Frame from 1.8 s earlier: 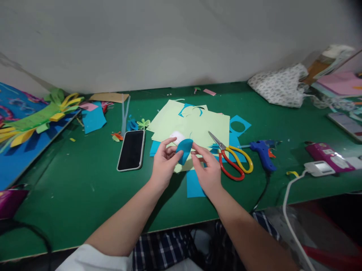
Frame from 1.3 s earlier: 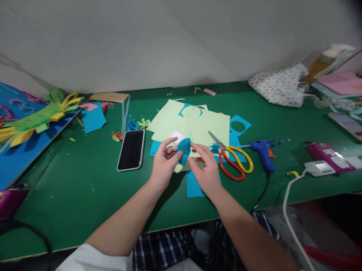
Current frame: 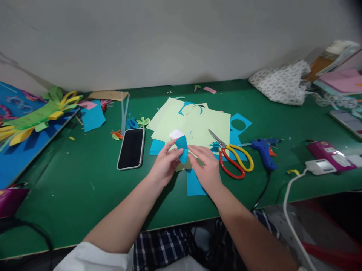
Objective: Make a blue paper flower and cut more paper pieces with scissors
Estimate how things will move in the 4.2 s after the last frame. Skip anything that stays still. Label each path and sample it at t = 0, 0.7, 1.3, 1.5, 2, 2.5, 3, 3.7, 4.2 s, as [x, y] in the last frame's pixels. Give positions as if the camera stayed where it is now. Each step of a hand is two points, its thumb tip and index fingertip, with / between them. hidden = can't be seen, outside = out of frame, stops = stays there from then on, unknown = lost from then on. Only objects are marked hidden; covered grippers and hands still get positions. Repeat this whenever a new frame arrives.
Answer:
folded blue paper petal: [183, 148] [182, 149] [182, 147] [183, 149] [183, 150] [185, 151] [188, 154] [189, 156] [192, 154]
left hand: [184, 149]/[180, 140] [184, 150]/[179, 140] [185, 149]/[179, 140] [185, 150]/[179, 140] [186, 152]/[178, 139] [185, 151]/[180, 138] [190, 158]/[185, 141] stops
right hand: [191, 155]/[185, 147] [191, 155]/[184, 149] [190, 156]/[186, 143] [188, 157]/[183, 144] [184, 160]/[181, 145] [197, 147]/[189, 148] [192, 151]/[190, 152] [190, 152]/[189, 151] [200, 144]/[191, 151]

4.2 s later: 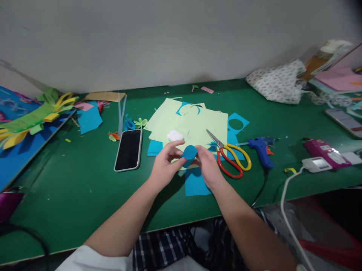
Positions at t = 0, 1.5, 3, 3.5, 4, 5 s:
folded blue paper petal: [189, 154] [182, 150] stops
left hand: [187, 158]/[184, 143] [183, 151]/[179, 141] [182, 151]/[178, 141] [187, 155]/[185, 150] [187, 155]/[187, 151] [186, 154]/[180, 146]
right hand: [198, 145]/[189, 151] [189, 154]/[185, 148] [189, 153]/[186, 146] [189, 153]/[184, 146] stops

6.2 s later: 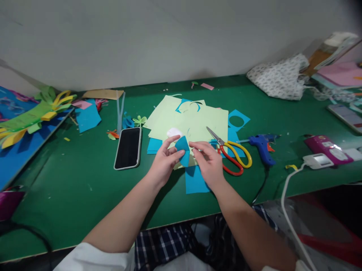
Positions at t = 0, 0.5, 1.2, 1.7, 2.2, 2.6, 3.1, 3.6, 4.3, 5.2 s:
left hand: [185, 151]/[180, 136] [184, 150]/[180, 137] [184, 150]/[182, 138] [182, 148]/[180, 140] [183, 147]/[181, 147] [181, 147]/[178, 140] [182, 148]/[181, 147] [183, 151]/[180, 141] stops
right hand: [194, 150]/[188, 144] [189, 153]/[183, 145] [184, 155]/[182, 146] [186, 153]/[184, 147] [187, 153]/[184, 143] [187, 152]/[185, 144] [189, 152]/[187, 141] [190, 151]/[188, 143] [188, 158]/[185, 143] [189, 155]/[187, 144]

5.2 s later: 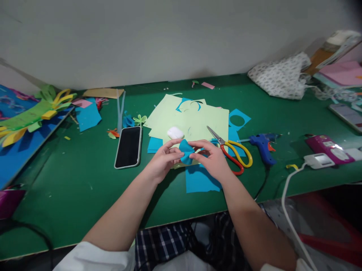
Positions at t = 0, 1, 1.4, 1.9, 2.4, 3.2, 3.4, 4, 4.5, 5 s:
folded blue paper petal: [186, 151] [186, 154] [185, 154] [186, 148] [185, 147] [187, 150] [194, 142] [199, 141] stops
light green paper square: hidden hidden hidden hidden hidden hidden hidden [177, 153] [181, 146] [180, 143]
left hand: [185, 153]/[183, 141] [184, 154]/[186, 143] [186, 154]/[187, 143] [181, 150]/[177, 139] [181, 150]/[177, 137] [183, 148]/[178, 136] [172, 141]/[169, 133] [184, 161]/[181, 145] [177, 146]/[172, 133] [179, 144]/[175, 138]
right hand: [189, 155]/[187, 143] [189, 154]/[188, 148] [188, 155]/[188, 147] [195, 148]/[193, 148] [195, 148]/[193, 149] [189, 153]/[190, 150] [199, 144]/[200, 145] [208, 140]/[208, 135] [209, 139]/[204, 140] [201, 146]/[196, 137]

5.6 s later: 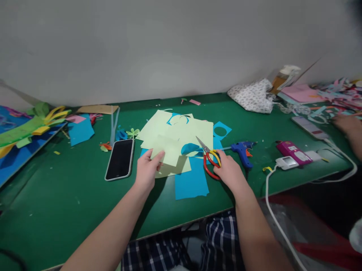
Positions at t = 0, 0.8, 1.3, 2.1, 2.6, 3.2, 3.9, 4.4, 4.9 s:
light green paper square: [167, 151] [174, 132] [183, 139] [183, 141] [182, 139] [208, 137] [225, 136] [194, 117] [184, 129]
red and yellow scissors: [209, 156] [209, 168] [206, 169] [206, 169] [204, 168] [221, 162] [231, 157] [206, 138] [198, 146]
left hand: [165, 152]/[163, 149] [170, 139]/[162, 123] [181, 144]/[172, 125] [183, 146]/[174, 126] [181, 142]/[171, 124] [186, 139]/[185, 130] [196, 155]/[207, 148] [189, 138]/[192, 137] [190, 134]/[188, 145]
right hand: [219, 167]/[216, 150] [199, 195]/[202, 149] [200, 189]/[198, 155] [200, 189]/[197, 158] [199, 185]/[195, 158] [222, 170]/[209, 156] [229, 160]/[222, 153] [209, 139]/[195, 135] [193, 149]/[191, 139]

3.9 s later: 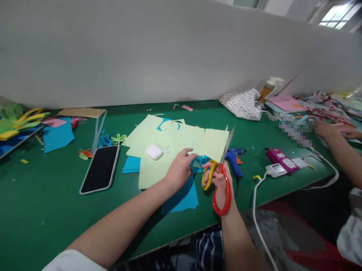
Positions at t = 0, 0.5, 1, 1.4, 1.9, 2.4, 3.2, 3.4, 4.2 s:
light green paper square: [214, 145] [181, 124] [172, 136] [163, 134] [163, 134] [161, 130] [158, 125] [157, 123] [155, 118]
red and yellow scissors: [220, 167] [194, 148] [186, 156] [181, 158] stops
left hand: [185, 163]/[197, 156] [178, 146]/[182, 144] [178, 142]/[176, 154] [171, 137]/[167, 131] [173, 137]/[168, 129] [172, 136]/[170, 131] [168, 133]/[168, 130] [166, 131]/[166, 127] [157, 126]/[159, 126]
right hand: [217, 171]/[211, 162] [195, 148]/[183, 144] [180, 158]/[179, 147] [175, 171]/[176, 144] [176, 171]/[178, 144] [178, 169]/[177, 147] [173, 166]/[177, 150] [173, 166]/[176, 150] [169, 166]/[174, 153]

